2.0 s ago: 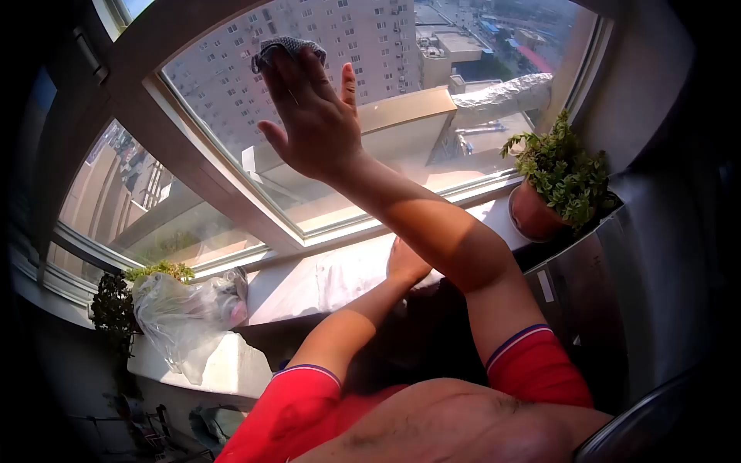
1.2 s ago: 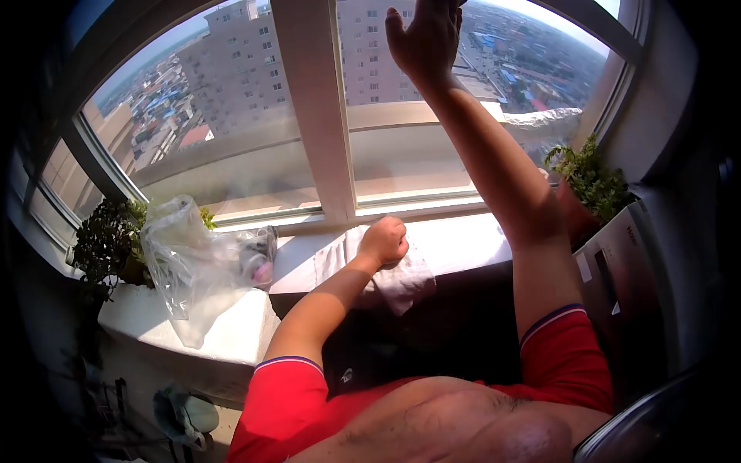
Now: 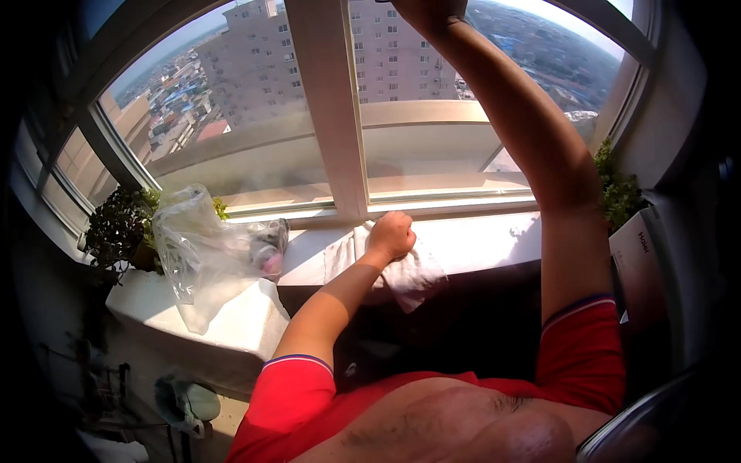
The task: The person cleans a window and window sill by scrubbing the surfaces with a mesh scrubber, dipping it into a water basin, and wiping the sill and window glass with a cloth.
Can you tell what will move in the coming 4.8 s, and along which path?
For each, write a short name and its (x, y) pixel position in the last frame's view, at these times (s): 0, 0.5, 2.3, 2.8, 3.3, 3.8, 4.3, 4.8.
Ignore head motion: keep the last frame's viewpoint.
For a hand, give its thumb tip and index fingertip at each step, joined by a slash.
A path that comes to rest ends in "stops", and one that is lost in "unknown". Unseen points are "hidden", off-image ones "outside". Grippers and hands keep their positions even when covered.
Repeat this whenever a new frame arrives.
silver mesh scrubber: hidden hidden hidden hidden (384, 35) (343, 89) (350, 153) hidden

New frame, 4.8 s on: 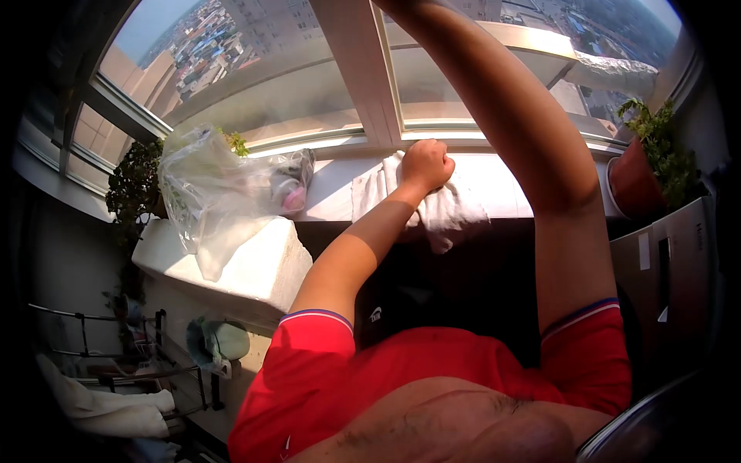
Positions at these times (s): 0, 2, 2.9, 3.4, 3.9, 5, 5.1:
silver mesh scrubber: hidden hidden (432, 175) (433, 172) (433, 169) (320, 117) (302, 78)
left hand: (445, 158)/(440, 160) (444, 157)/(439, 160) (415, 132)/(421, 135) unknown
right hand: outside (348, 7)/(384, 18) (437, 160)/(442, 162) unknown

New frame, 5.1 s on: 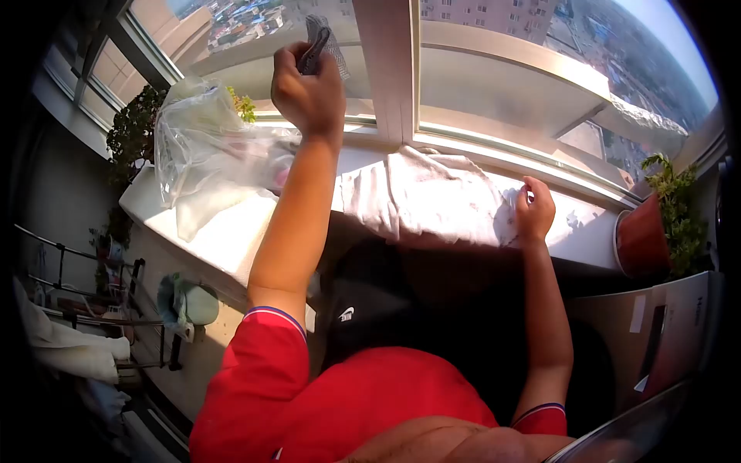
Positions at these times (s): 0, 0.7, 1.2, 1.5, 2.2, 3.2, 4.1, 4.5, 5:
silver mesh scrubber: (321, 49) (371, 56) (401, 62) (402, 80) (404, 116) (383, 61) (402, 126) (407, 148) (453, 165)
left hand: (321, 49)/(309, 48) outside (395, 77)/(397, 75) (384, 19)/(382, 19) (402, 98)/(396, 100) (371, 32)/(366, 35) (365, 0)/(366, 2) (405, 131)/(396, 135) (405, 39)/(399, 51)

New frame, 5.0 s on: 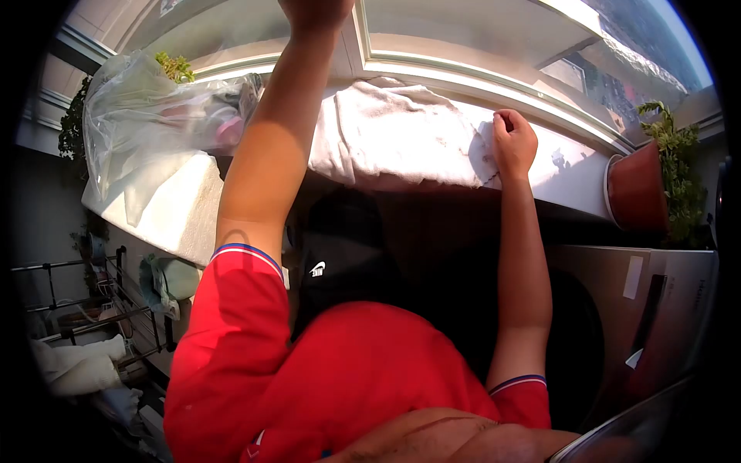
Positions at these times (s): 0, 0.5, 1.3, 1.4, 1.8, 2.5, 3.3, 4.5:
silver mesh scrubber: (412, 94) (478, 119) (506, 174) (511, 169) (404, 58) (375, 75) (358, 81) (492, 154)
white cloth: (403, 135) (403, 135) (403, 135) (403, 135) (343, 130) (333, 135) (342, 131) (374, 134)
left hand: outside (469, 110)/(474, 112) (469, 161)/(466, 152) (434, 141)/(433, 126) (390, 143)/(390, 124) (391, 144)/(387, 128) (394, 143)/(391, 123) (395, 140)/(394, 123)
right hand: (498, 117)/(498, 116) (504, 107)/(497, 114) (514, 184)/(520, 168) (520, 175)/(528, 164) (408, 67)/(401, 54) (380, 83)/(369, 63) (358, 76)/(357, 69) (459, 183)/(480, 160)

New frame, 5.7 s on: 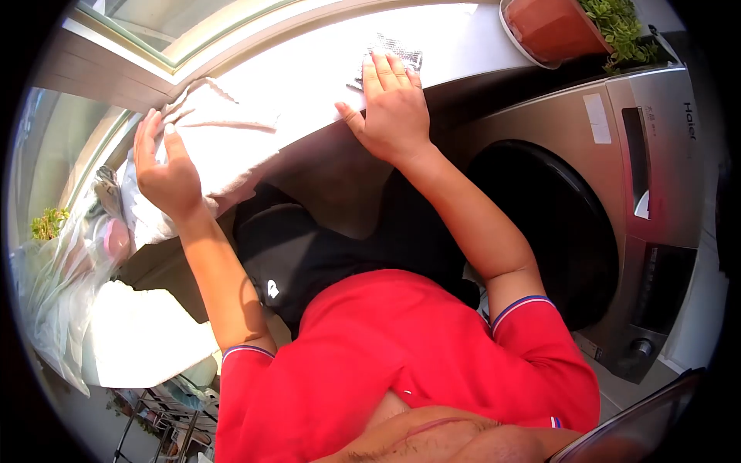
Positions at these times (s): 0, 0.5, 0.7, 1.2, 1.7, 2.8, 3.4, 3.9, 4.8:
silver mesh scrubber: (391, 58) (415, 57) (452, 42) (344, 22) (479, 37) (394, 48) (373, 70) (436, 37) (385, 15)
white cloth: (203, 156) (190, 145) (190, 145) (190, 145) (190, 145) (193, 155) stops
left hand: (166, 126)/(157, 113) (442, 118)/(430, 63) (469, 99)/(461, 47) (367, 67)/(357, 27) (506, 90)/(491, 49) (234, 118)/(224, 102) (251, 113)/(235, 93) stops
right hand: (339, 102)/(370, 61) (353, 119)/(374, 63) (391, 86)/(414, 35) (289, 100)/(317, 34) (427, 82)/(446, 45) (394, 59)/(390, 56) (372, 72)/(374, 73) (426, 39)/(433, 36) (388, 15)/(398, 21)

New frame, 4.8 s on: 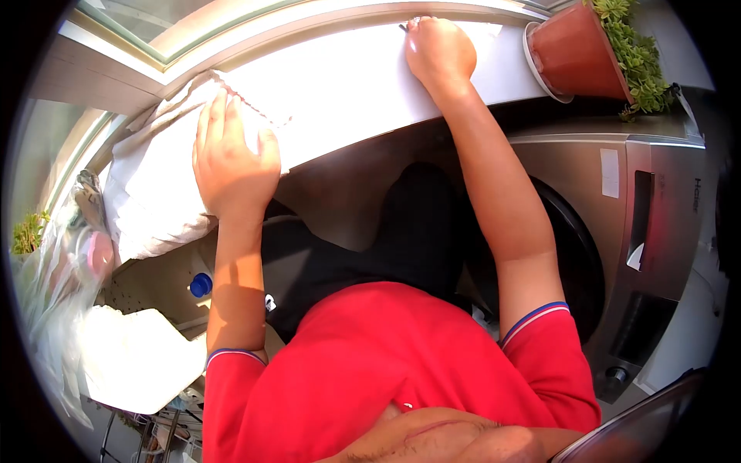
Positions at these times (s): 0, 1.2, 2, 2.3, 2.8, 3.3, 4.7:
silver mesh scrubber: (409, 25) (274, 72) (360, 104) (382, 85) (277, 148) (510, 75) (258, 166)
white cloth: (185, 168) (187, 167) (186, 166) (185, 166) (174, 168) (192, 155) (145, 242)
left hand: (257, 127)/(235, 97) (256, 129)/(236, 99) (259, 132)/(242, 101) (258, 131)/(239, 100) (255, 135)/(239, 100) (257, 133)/(249, 97) (208, 199)/(202, 162)
right hand: (413, 27)/(421, 34) (291, 73)/(301, 73) (368, 102)/(376, 111) (387, 82)/(400, 91) (282, 146)/(287, 149) (517, 75)/(520, 73) (287, 195)/(272, 177)

